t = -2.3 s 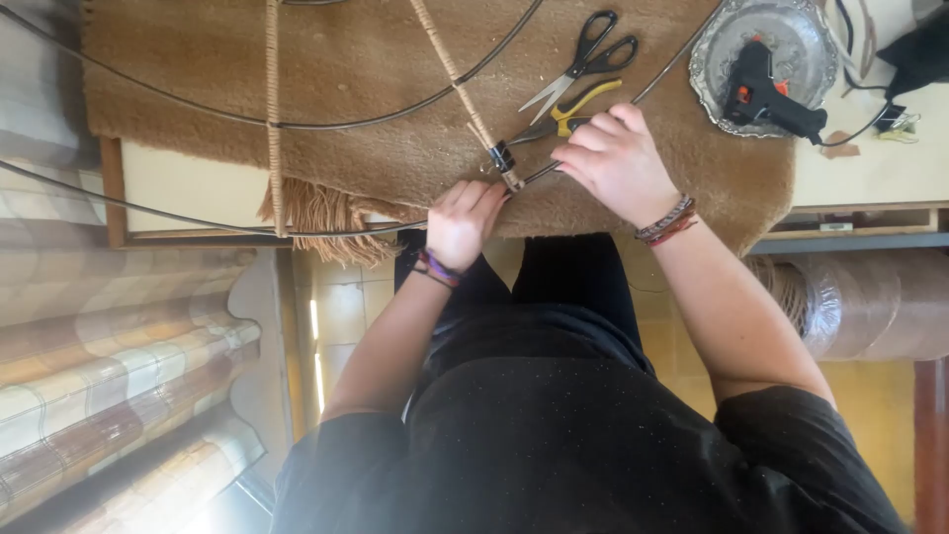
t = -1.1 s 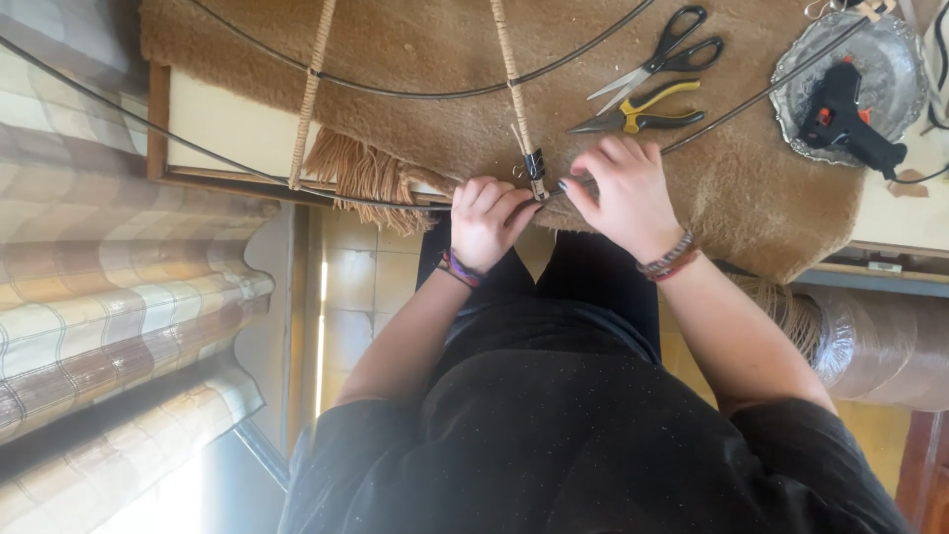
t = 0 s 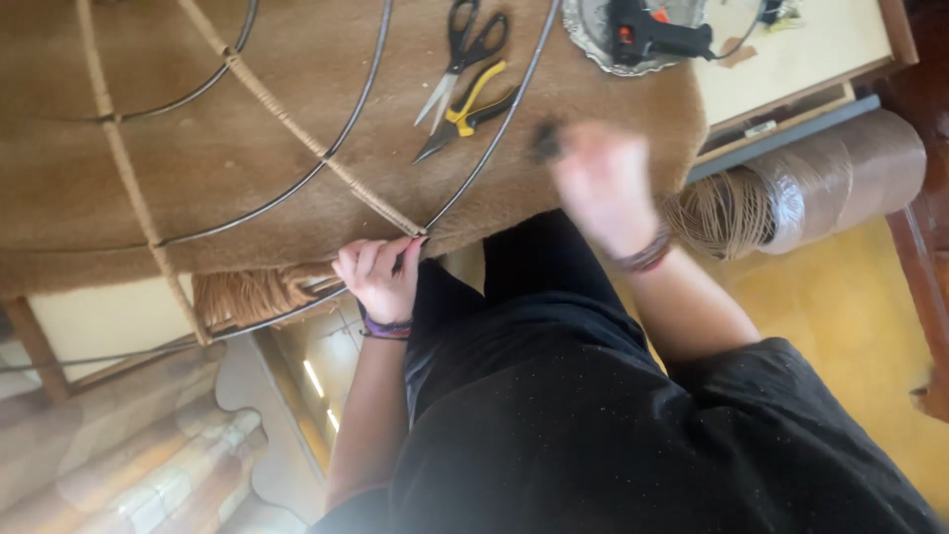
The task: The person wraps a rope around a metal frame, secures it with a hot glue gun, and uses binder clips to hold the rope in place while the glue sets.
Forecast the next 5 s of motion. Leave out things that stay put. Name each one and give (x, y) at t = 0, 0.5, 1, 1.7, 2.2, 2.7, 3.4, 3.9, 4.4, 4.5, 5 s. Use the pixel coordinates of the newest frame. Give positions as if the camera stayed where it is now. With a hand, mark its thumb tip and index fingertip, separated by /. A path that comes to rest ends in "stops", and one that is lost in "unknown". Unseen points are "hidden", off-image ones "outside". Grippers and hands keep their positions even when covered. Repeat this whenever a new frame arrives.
black binder clip: (547, 141) (762, 22) (724, 26) hidden hidden hidden hidden hidden hidden hidden hidden
black-handled scissors: (457, 64) (457, 64) (457, 64) (607, 70) (479, 188) (460, 200) (438, 223) (433, 231) (436, 225) (434, 224) (423, 158)
rope-wrapped metal ring frame: (245, 208) (252, 211) (248, 216) (250, 220) (265, 231) (265, 231) (262, 231) (261, 232) (260, 229) (258, 227) (247, 218)
left hand: (421, 235)/(410, 243) (422, 239)/(407, 248) (420, 241)/(404, 251) (416, 242)/(402, 253) (415, 242)/(394, 245) (411, 243)/(390, 247) (409, 242)/(390, 245) (407, 241)/(392, 249) (408, 241)/(391, 243) (409, 239)/(391, 242) (416, 242)/(381, 237)
right hand: (566, 154)/(572, 163) (766, 28)/(766, 35) (546, 62)/(511, 48) (650, 63)/(615, 47) (512, 214)/(524, 186) (487, 211)/(503, 213) (463, 253)/(454, 202) (453, 258)/(460, 215) (449, 248)/(469, 216) (450, 247)/(470, 218) (429, 197)/(440, 173)

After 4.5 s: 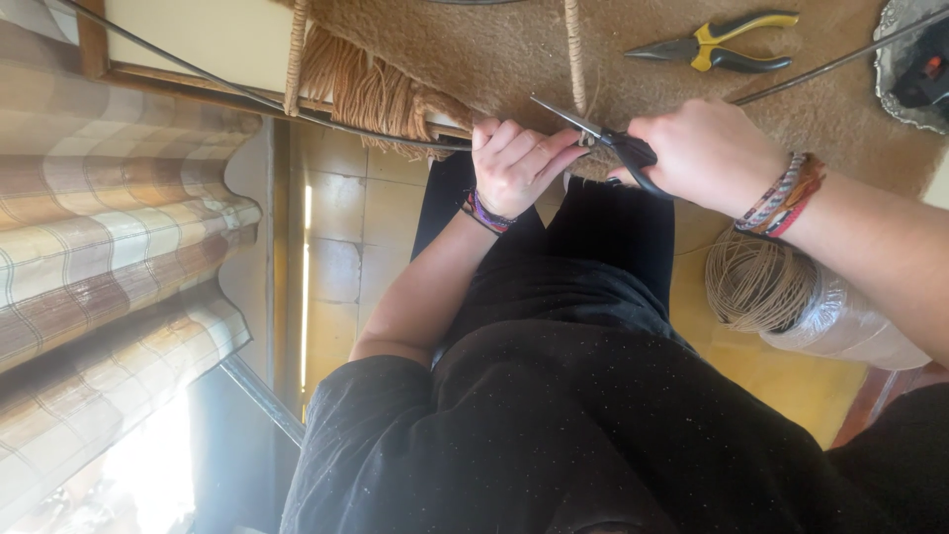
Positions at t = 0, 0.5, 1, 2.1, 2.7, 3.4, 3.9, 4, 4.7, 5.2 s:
black-handled scissors: (611, 139) (692, 53) (450, 26) outside (807, 21) stops
yellow-handled pliers: (704, 47) (704, 47) (704, 47) (704, 47) (703, 52) (746, 198) (674, 104) (676, 104) (641, 133) (643, 137)
rope-wrapped metal ring frame: (445, 18) outside outside outside (442, 1) (433, 10) (436, 10) (434, 10) (442, 16) (442, 10)
left hand: (587, 140)/(572, 132) (586, 147)/(558, 119) (573, 138)/(531, 151) (590, 149)/(554, 145) (588, 155)/(543, 133) (586, 157)/(539, 141) (588, 156)/(543, 131) (588, 155)/(544, 130) (588, 151)/(544, 135) (590, 154)/(550, 130)
right hand: (616, 175)/(653, 158) (646, 108)/(672, 90) (485, 50)/(477, 27) outside (783, 73)/(778, 22) (799, 206)/(765, 192) (725, 81)/(725, 74) (725, 83)/(720, 68) (684, 107)/(691, 118) (684, 114)/(694, 110)

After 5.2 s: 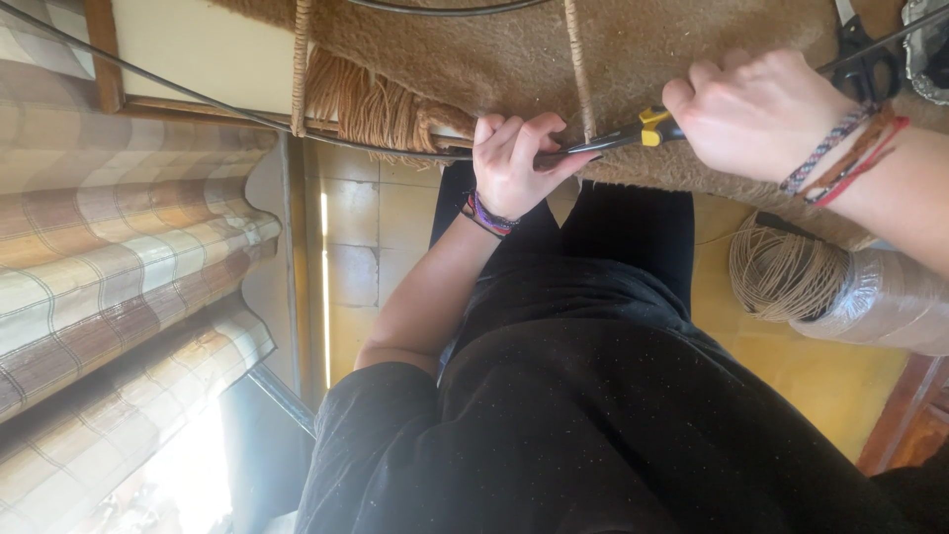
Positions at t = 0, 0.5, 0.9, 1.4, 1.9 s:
yellow-handled pliers: (654, 128) (643, 125) (645, 122) (672, 71) outside
left hand: (599, 150)/(557, 128) (596, 151)/(554, 130) (596, 152)/(554, 132) (596, 147)/(553, 134) (592, 147)/(557, 148)
right hand: (696, 101)/(706, 96) (690, 94)/(700, 103) (693, 92)/(700, 95) (719, 52)/(709, 37) (730, 7)/outside

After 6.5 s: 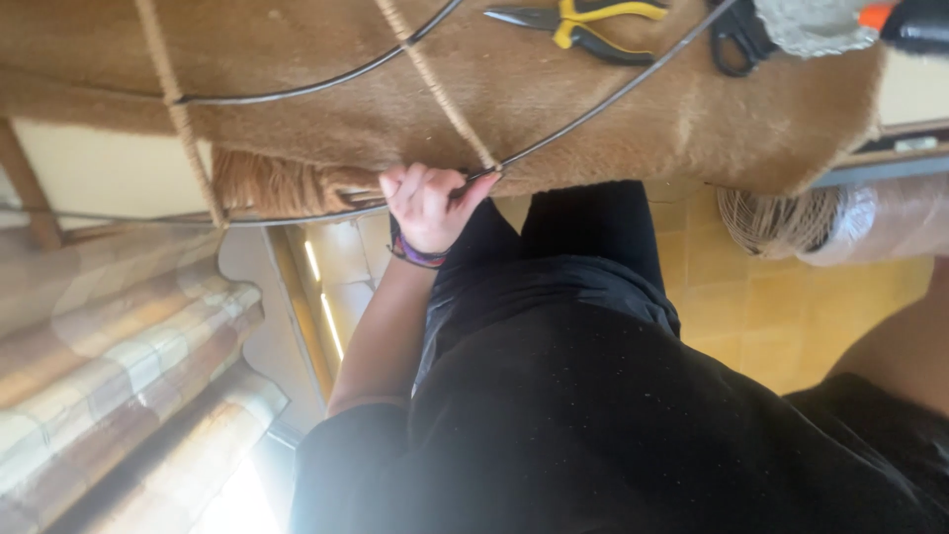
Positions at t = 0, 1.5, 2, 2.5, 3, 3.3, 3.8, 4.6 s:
black hot glue gun: (916, 22) (564, 107) (556, 113) (558, 112) (561, 110) (559, 102) (557, 107) (588, 136)
rope-wrapped metal ring frame: (297, 90) (316, 103) (317, 104) (319, 107) (320, 106) (317, 105) (315, 101) (300, 87)
left hand: (499, 179)/(458, 184) (475, 160)/(477, 178) (473, 158)/(476, 179) (477, 163)/(459, 191) (475, 162)/(459, 190) (472, 161)/(457, 187) (474, 161)/(457, 188) (480, 161)/(456, 179)
right hand: (904, 197)/(904, 169) (592, 125)/(569, 73) (575, 132)/(568, 71) (576, 127)/(571, 69) (579, 124)/(571, 67) (582, 120)/(548, 76) (573, 129)/(558, 67) (616, 141)/(588, 103)

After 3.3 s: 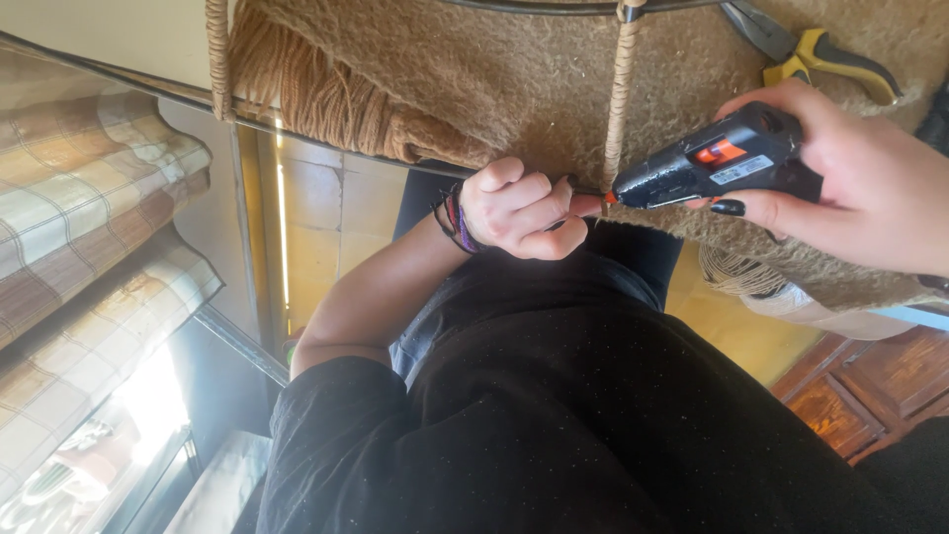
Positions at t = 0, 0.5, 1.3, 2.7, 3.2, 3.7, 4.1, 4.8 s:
black hot glue gun: (719, 157) (713, 161) (734, 218) outside stops
light green binder clip: hidden hidden hidden hidden outside (662, 223) (638, 185) (598, 179)
rope-wrapped metal ring frame: (430, 22) (434, 20) (470, 45) (544, 75) (470, 78) (422, 67) (405, 66) (392, 70)
left hand: (597, 192)/(572, 222) (600, 193)/(570, 222) (610, 199)/(575, 212) (599, 190)/(558, 174) (598, 200)/(557, 176) (587, 195)/(558, 159) (589, 198)/(552, 167) (590, 200)/(556, 174)
right hand: (745, 204)/(728, 122) (728, 208)/(747, 118) (767, 246)/(770, 196) outside outside (690, 230)/(700, 232) (652, 197)/(655, 166) (621, 180)/(622, 161)

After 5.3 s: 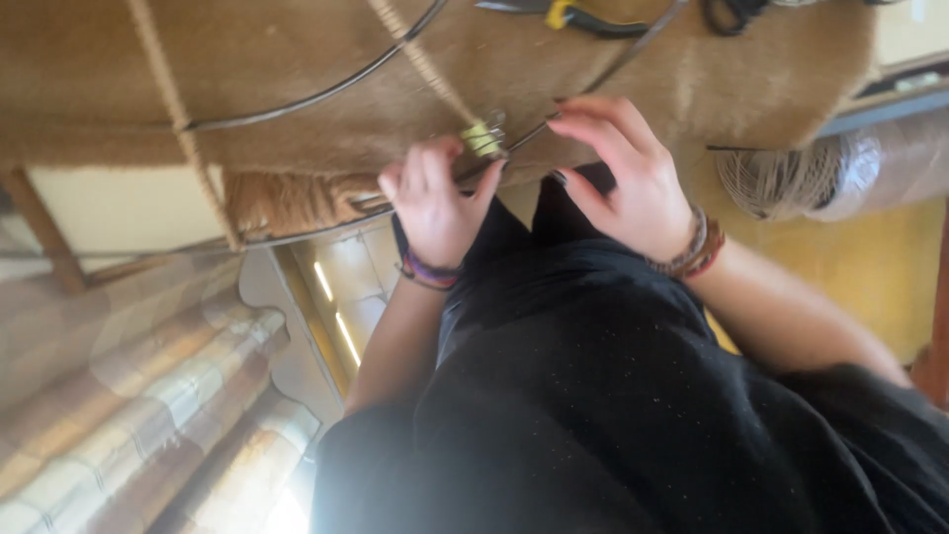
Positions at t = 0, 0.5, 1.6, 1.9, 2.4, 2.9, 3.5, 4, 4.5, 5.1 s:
rope-wrapped metal ring frame: (304, 102) (358, 66) stops
small brown patch: hidden hidden hidden hidden outside (832, 73) outside outside stops
wooden drawer with grey front: (890, 92) (890, 92) (890, 92) (890, 92) (890, 92) (890, 92) (922, 97) (909, 91) (917, 87) (893, 109)
brown furry blanket: (415, 82) (415, 82) (415, 82) (415, 82) (415, 82) (415, 82) (415, 82) (415, 82) (412, 43) (422, 41)
left hand: (509, 162)/(463, 153) (729, 154)/(719, 144) (826, 152)/(820, 150) (796, 146)/(794, 140) (826, 126)/(847, 66) (831, 81)/(853, 66) (898, 32)/outside (777, 79)/(818, 52) (759, 91)/(784, 67) (796, 28)/(800, 17)
right hand: (561, 165)/(557, 121) (855, 150)/(865, 122) (764, 114)/(766, 116) (774, 125)/(779, 130) outside/(948, 72) (922, 138)/(886, 141) (935, 132)/(853, 120) (865, 134)/(844, 125) (824, 127)/(824, 99) (823, 188)/(817, 141)

